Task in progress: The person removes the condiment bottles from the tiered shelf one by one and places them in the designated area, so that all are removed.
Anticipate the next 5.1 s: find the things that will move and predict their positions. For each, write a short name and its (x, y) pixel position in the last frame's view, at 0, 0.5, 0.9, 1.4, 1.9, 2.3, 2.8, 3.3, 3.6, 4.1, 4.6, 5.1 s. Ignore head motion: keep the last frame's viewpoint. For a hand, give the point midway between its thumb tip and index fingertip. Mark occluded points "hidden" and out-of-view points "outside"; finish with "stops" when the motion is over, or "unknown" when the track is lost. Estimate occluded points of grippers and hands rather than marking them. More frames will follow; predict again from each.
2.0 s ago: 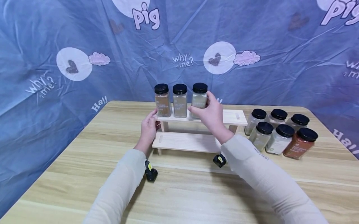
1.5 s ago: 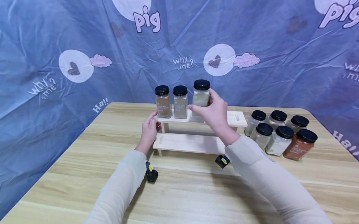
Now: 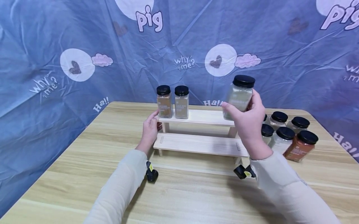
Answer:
black-lidded jar of pale green spice: (239, 98) (259, 102) (267, 109) (276, 119) (276, 133) (273, 140) (268, 148) (267, 152) (266, 154) stops
right hand: (238, 94) (257, 98) (265, 105) (276, 118) (276, 132) (271, 143) (266, 150) (265, 154) (265, 155) (265, 158) (278, 142) (288, 112)

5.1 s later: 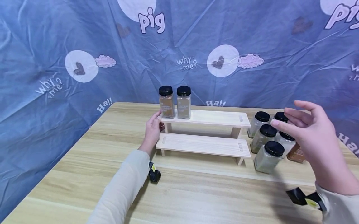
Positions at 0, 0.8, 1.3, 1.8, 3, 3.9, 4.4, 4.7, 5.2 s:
right hand: (291, 113) (244, 90) (225, 87) (210, 89) (188, 99) (185, 102) stops

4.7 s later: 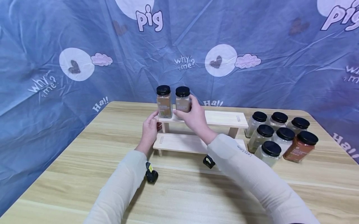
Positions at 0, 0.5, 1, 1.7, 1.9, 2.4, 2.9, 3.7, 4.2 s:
black-lidded jar of beige spice: (183, 103) (184, 103) (188, 102) (195, 103) (201, 105) (217, 109) (238, 112) (271, 122) (293, 131)
right hand: (183, 102) (185, 103) (188, 102) (196, 103) (202, 105) (218, 109) (239, 112) (271, 123) (293, 132)

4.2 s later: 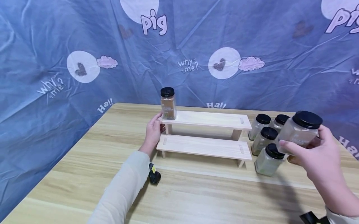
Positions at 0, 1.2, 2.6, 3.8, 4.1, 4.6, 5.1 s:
black-lidded jar of beige spice: (297, 134) (308, 153) (298, 159) (293, 161) stops
right hand: (297, 135) (306, 158) (292, 157) (287, 164) (291, 159) (305, 138) (290, 110)

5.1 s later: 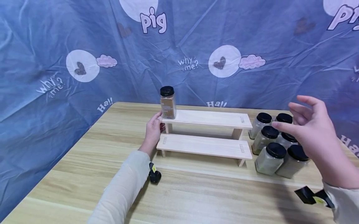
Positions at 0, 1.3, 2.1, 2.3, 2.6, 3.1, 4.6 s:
black-lidded jar of brown spice: (168, 103) (168, 103) (168, 103) (168, 103) (168, 103) (168, 102) (215, 86)
right hand: (291, 109) (212, 95) (184, 98) (181, 98) (173, 100) (168, 101) (211, 88)

